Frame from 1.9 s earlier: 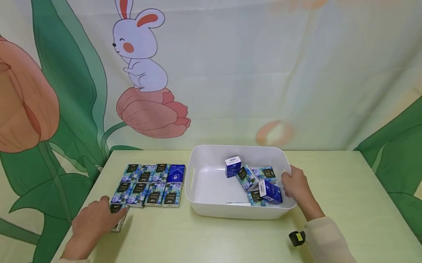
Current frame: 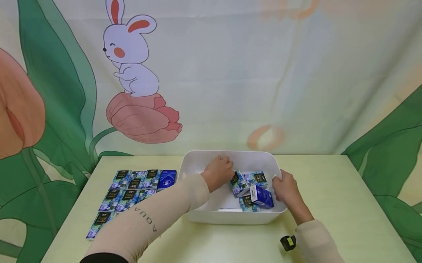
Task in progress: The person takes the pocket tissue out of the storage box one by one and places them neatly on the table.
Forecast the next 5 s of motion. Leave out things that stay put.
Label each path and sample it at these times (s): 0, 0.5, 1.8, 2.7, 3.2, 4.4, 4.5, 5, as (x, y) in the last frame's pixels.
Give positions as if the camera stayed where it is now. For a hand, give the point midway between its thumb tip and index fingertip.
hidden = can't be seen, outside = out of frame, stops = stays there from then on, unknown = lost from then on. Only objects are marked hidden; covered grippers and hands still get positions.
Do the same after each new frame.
dark blue pocket tissue pack: hidden (204, 170) (148, 177) (124, 222) (124, 223) hidden hidden hidden
left hand: (218, 171) (207, 169) (153, 172) (128, 213) (127, 214) (195, 165) (201, 162) (219, 163)

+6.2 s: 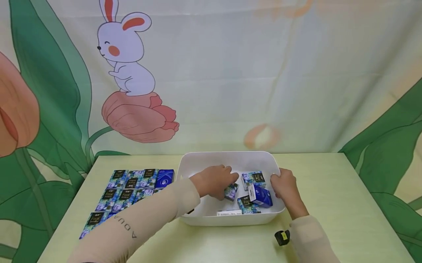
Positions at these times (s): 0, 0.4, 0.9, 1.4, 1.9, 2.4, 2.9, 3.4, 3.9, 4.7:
floral pocket tissue pack: (229, 191) (211, 173) (154, 180) (136, 219) (138, 225) (137, 223) (132, 219) stops
left hand: (221, 182) (206, 170) (157, 175) (140, 209) (139, 216) (143, 210) (178, 183) (207, 167) (228, 167) (246, 189)

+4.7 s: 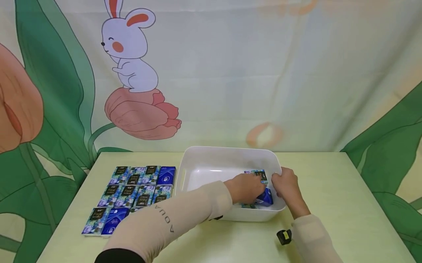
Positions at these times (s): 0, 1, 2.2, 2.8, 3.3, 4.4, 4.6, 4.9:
dark blue pocket tissue pack: (264, 196) (218, 163) (153, 226) (153, 221) (152, 215) stops
left hand: (247, 187) (208, 164) (156, 221) (159, 219) (172, 195) (221, 202) (221, 202) (220, 199)

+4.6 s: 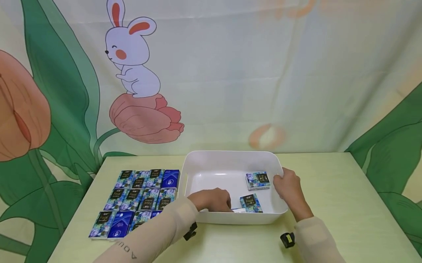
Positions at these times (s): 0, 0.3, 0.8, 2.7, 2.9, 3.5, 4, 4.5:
floral pocket tissue pack: (235, 210) (234, 206) (226, 183) hidden (85, 249) stops
left hand: (225, 204) (223, 201) (220, 182) (116, 218) (137, 199) (201, 174) (227, 181) (244, 191)

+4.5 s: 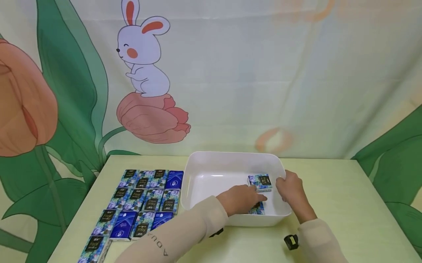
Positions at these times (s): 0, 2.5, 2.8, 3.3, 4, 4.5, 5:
floral pocket tissue pack: (256, 207) (117, 247) (116, 247) stops
left hand: (248, 194) (125, 237) (162, 198) (216, 176) (241, 178) (250, 179) (246, 178)

